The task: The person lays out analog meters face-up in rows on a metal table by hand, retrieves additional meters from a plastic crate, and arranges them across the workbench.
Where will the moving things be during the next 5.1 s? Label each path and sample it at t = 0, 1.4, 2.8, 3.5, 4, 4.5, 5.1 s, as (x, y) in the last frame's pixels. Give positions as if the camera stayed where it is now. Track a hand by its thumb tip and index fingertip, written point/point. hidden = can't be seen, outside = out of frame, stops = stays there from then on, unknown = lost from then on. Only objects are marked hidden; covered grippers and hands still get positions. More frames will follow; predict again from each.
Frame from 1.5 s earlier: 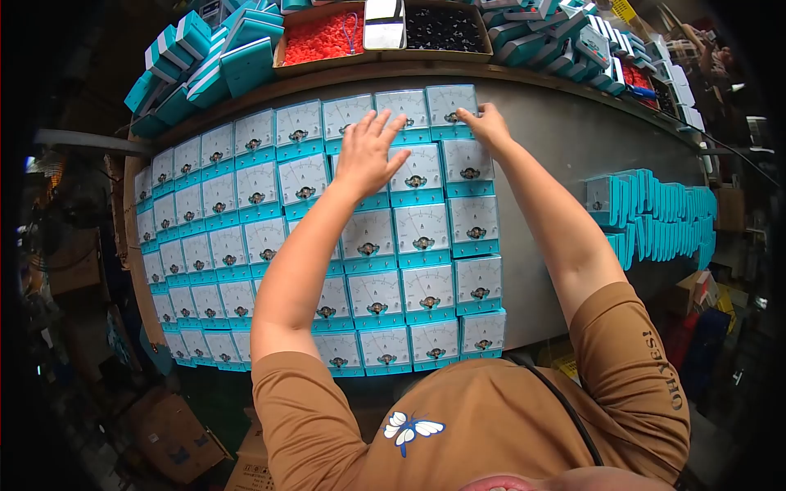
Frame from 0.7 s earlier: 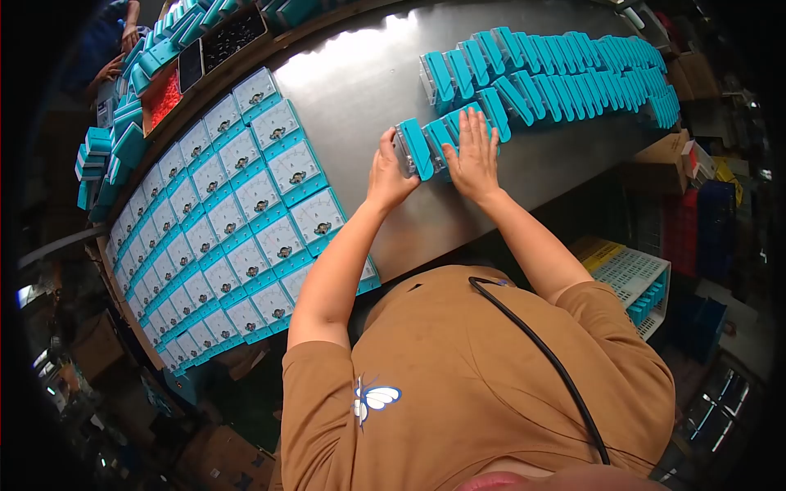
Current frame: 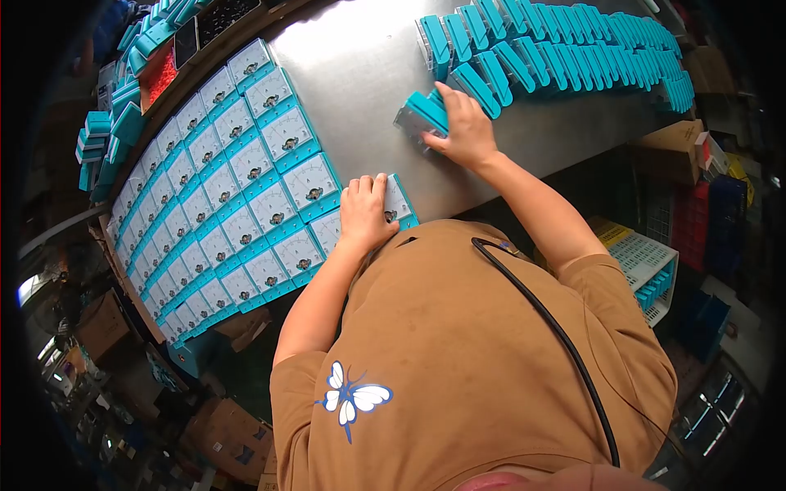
teal analog meter: (421, 119) (427, 188) stops
teal analog meter: (440, 102) (474, 168) stops
teal analog meter: hidden (432, 95) (354, 160) stops
teal analog meter: hidden (485, 75) (401, 136) stops
teal analog meter: hidden (505, 60) (449, 118) stops
teal analog meter: (432, 43) (432, 43) (432, 43) (332, 112) stops
teal analog meter: (456, 37) (456, 37) (456, 37) (425, 26) (373, 84) stops
teal analog meter: (474, 27) (474, 27) (474, 27) (439, 17) (413, 56) (423, 70) (423, 70)
teal analog meter: hidden hidden hidden hidden (483, 16) (483, 16) (456, 2)
left hand: (390, 222)/(383, 178) (440, 114)/(409, 78) (405, 74)/(389, 35) (336, 124)/(332, 84) (341, 128)/(337, 71) (387, 57)/(377, 33) (457, 18)/outside
right hand: (428, 133)/(441, 82) (482, 91)/(509, 48) (466, 48)/(485, 23) (430, 40)/(436, 0) (421, 47)/(432, 41) (492, 14)/outside (498, 18)/outside

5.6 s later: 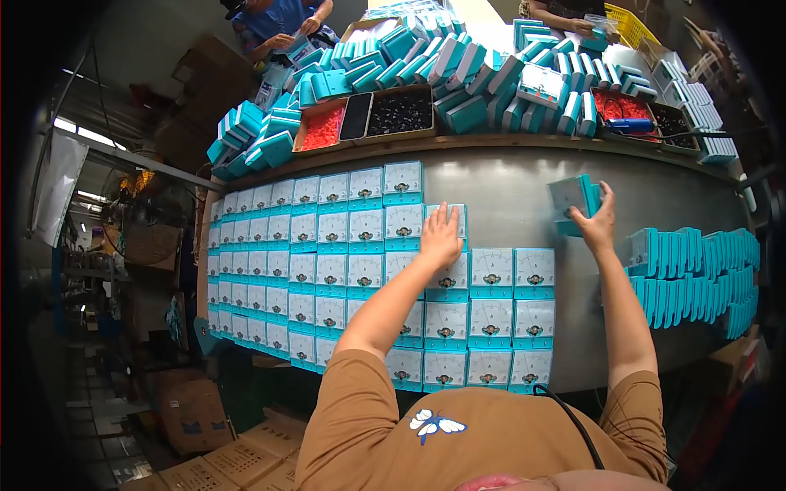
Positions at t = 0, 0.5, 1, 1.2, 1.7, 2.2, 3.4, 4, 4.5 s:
teal analog meter: (569, 203) (488, 219) stops
teal analog meter: (588, 196) (517, 204) (530, 221) stops
teal analog meter: hidden hidden (614, 291) (614, 291) (614, 285) (450, 178) stops
teal analog meter: hidden hidden hidden hidden (633, 284) (623, 296) (483, 174) stops
teal analog meter: hidden hidden hidden hidden hidden (637, 295) (531, 164) (521, 175) (523, 175)
left hand: (456, 239)/(454, 207) (463, 243)/(453, 211) (463, 241)/(457, 210) (476, 242)/(468, 216) (609, 297)/(616, 257) (444, 187)/(449, 151) (455, 197)/(446, 171) unknown
right hand: (575, 206)/(603, 182) (525, 204)/(535, 199) (562, 248)/(578, 227) (640, 282)/(663, 271) (631, 285)/(659, 275) (618, 310)/(650, 286) (526, 157)/(539, 158) (495, 196)/(502, 168) (608, 322)/(609, 315)

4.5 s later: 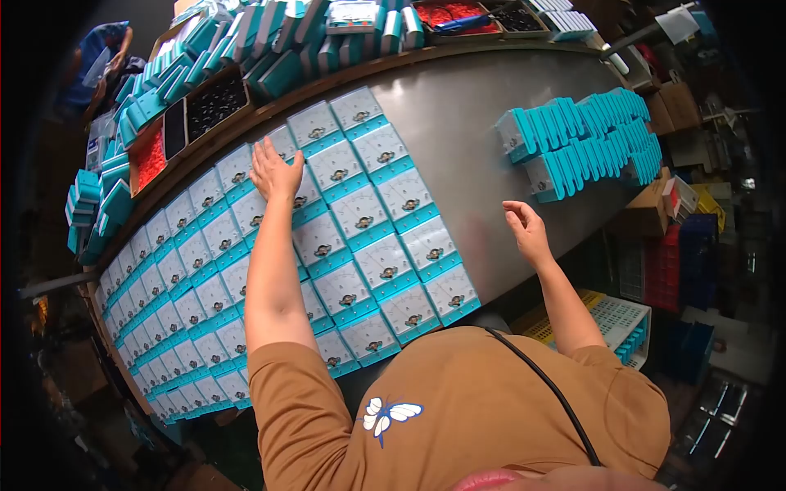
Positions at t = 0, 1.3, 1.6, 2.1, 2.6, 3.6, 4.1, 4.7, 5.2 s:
teal analog meter: (538, 179) (519, 260) (504, 268) (494, 274) stops
teal analog meter: hidden (544, 203) (522, 254) stops
teal analog meter: hidden (560, 197) (541, 233) (550, 235) stops
teal analog meter: hidden (519, 132) (519, 132) (519, 132) (519, 155) (477, 225) stops
teal analog meter: hidden (537, 131) (537, 131) (537, 131) (535, 126) (515, 207) stops
teal analog meter: hidden (549, 127) (549, 127) (549, 127) (541, 121) (537, 177) (531, 194) stops
teal analog meter: hidden hidden hidden hidden hidden (553, 124) (553, 124) (494, 140) (462, 178)
teal analog meter: hidden hidden hidden hidden hidden hidden (578, 117) (547, 109) (479, 171)
teal analog meter: hidden hidden hidden hidden hidden hidden (589, 116) (557, 103) (494, 150)
left hand: (296, 152)/(267, 138) (516, 274)/(515, 231) (506, 280)/(505, 238) (509, 246)/(503, 203) (517, 169)/(503, 132) (481, 241)/(485, 191) (537, 155)/(524, 120) (484, 151)/(473, 116) (467, 187)/(457, 145)
right hand: (507, 213)/(504, 205) (560, 207)/(566, 179) (552, 234)/(548, 226) (571, 212)/(577, 192) (526, 134)/(549, 109) (551, 175)/(552, 166) (587, 127)/(595, 115) (551, 121)/(562, 95) (510, 145)/(505, 140)

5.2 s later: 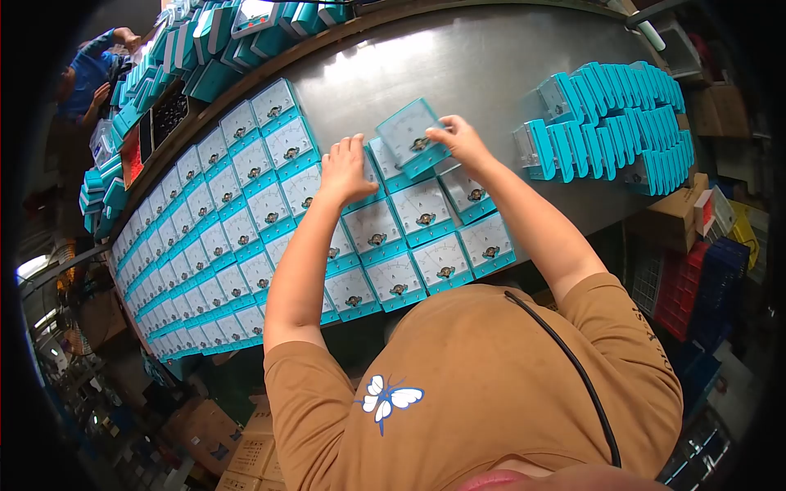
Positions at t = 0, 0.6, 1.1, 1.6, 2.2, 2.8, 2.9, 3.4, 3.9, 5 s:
teal analog meter: (413, 136) (448, 137) (448, 137) (448, 137) hidden hidden hidden hidden hidden hidden
teal analog meter: (532, 150) (532, 150) (532, 150) (372, 84) (330, 134) stops
teal analog meter: hidden hidden (562, 144) (544, 150) (383, 109) (375, 106) stops
teal analog meter: hidden hidden hidden (559, 137) (377, 81) (424, 85) stops
teal analog meter: hidden hidden hidden hidden hidden hidden hidden (566, 97) (546, 66) (310, 82)
teal analog meter: hidden hidden hidden hidden hidden hidden hidden (587, 98) (580, 94) (349, 64)
teal analog meter: hidden hidden hidden hidden hidden hidden hidden hidden (591, 85) (365, 53)
left hand: (369, 183)/(361, 135) (427, 156)/(418, 109) (519, 166)/(520, 113) (369, 104)/(347, 55) (359, 127)/(332, 106) (364, 128)/(343, 104) (362, 129)/(342, 104) (460, 80)/(446, 64) (541, 85)/(519, 43) (323, 88)/(298, 70)
right hand: (425, 132)/(435, 122) (473, 170)/(484, 149) (559, 147)/(586, 126) (545, 163)/(569, 123) (386, 72)/(400, 69) (429, 95)/(454, 77) (438, 97)/(456, 72) (615, 77)/(618, 72) (572, 105)/(602, 80) (371, 43)/(382, 40)

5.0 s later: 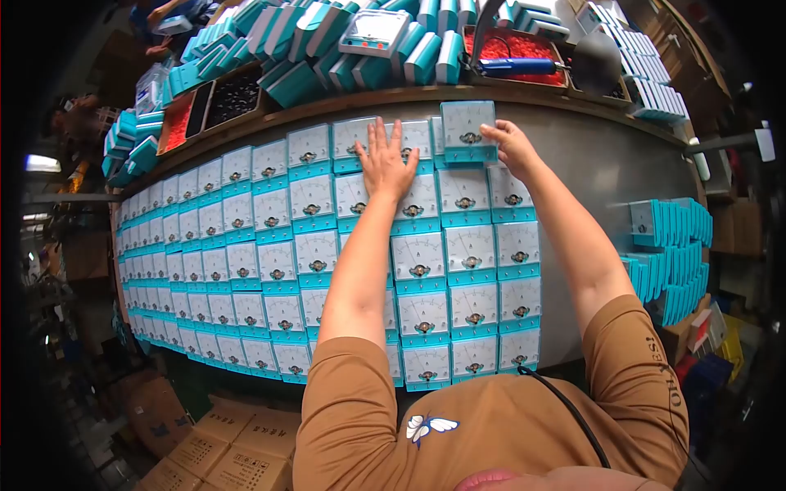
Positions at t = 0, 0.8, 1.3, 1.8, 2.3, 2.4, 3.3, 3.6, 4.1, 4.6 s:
teal analog meter: (410, 142) (438, 150) hidden hidden hidden hidden hidden hidden hidden hidden
teal analog meter: (468, 130) (500, 134) stops
teal analog meter: hidden hidden (612, 275) (553, 340) (551, 334) (549, 334) (543, 340) stops
teal analog meter: hidden hidden (640, 279) (626, 280) (585, 332) stops
teal analog meter: hidden hidden (662, 276) (647, 276) (625, 324) (627, 322) (619, 326) stops
teal analog meter: hidden hidden hidden hidden (656, 277) (656, 277) (645, 274) (601, 284) (565, 295) (560, 295)
teal analog meter: hidden hidden hidden hidden hidden hidden (658, 258) (666, 265) (584, 296) (592, 285)
teal analog meter: hidden hidden hidden hidden hidden hidden (673, 258) (682, 263) (606, 280) (620, 282)
left hand: (416, 150)/(397, 120) (518, 189)/(514, 154) (624, 295)/(628, 258) (568, 358)/(584, 326) (559, 356)/(584, 315) (561, 355)/(584, 316) (638, 286)/(640, 253) (591, 298)/(601, 261) (564, 307)/(576, 271) (610, 264)/(610, 227)
right hand: (481, 125)/(486, 121) (594, 222)/(595, 202) (644, 286)/(664, 266) (627, 296)/(652, 267) (633, 324)/(631, 311) (632, 322)/(631, 311) (654, 270)/(680, 250) (665, 275)/(690, 253) (616, 286)/(616, 270) (660, 261)/(673, 247)

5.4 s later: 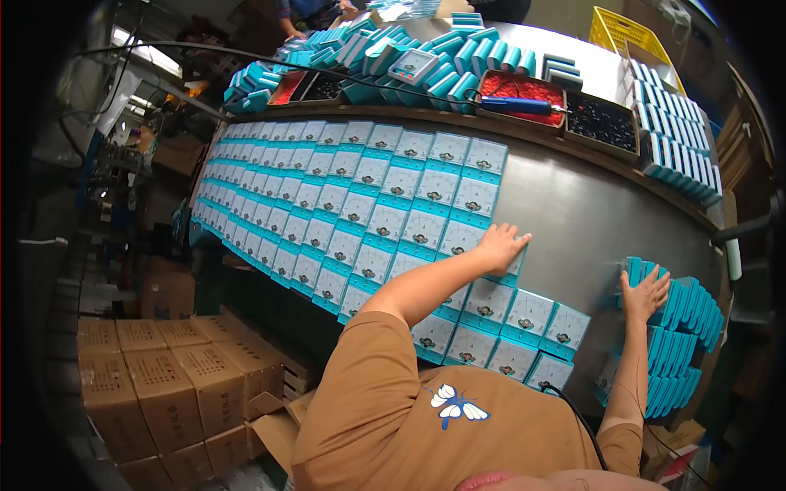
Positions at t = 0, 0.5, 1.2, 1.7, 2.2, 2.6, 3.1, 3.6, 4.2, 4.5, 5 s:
teal analog meter: (630, 277) (622, 279) (546, 265) (546, 265) (546, 265) (546, 265) (546, 265) (546, 265) hidden hidden hidden
teal analog meter: (646, 275) (638, 275) (598, 269) (581, 278) stops
teal analog meter: hidden hidden hidden (662, 294) (663, 293) (588, 207) (519, 211) stops
teal analog meter: hidden hidden hidden hidden (670, 295) (662, 291) (556, 233) (556, 220) stops
teal analog meter: hidden hidden hidden hidden hidden (676, 293) (563, 209) (589, 232) stops
left hand: (501, 267)/(526, 233) (515, 280)/(513, 240) (514, 280)/(514, 241) (516, 272)/(518, 241) (650, 305)/(662, 267) (573, 212)/(587, 174) (526, 227)/(527, 195) (534, 230)/(540, 203) (598, 354)/(619, 328) (605, 385)/(628, 356) (605, 394)/(624, 356)
right hand: (630, 275)/(659, 266) (627, 281)/(656, 259) (602, 269)/(609, 266) (607, 288)/(630, 271) (675, 286)/(693, 288) (656, 301)/(686, 283) (564, 211)/(583, 209) (595, 234)/(611, 235) (640, 397)/(659, 394) (633, 399)/(653, 393) (629, 394)/(652, 391)

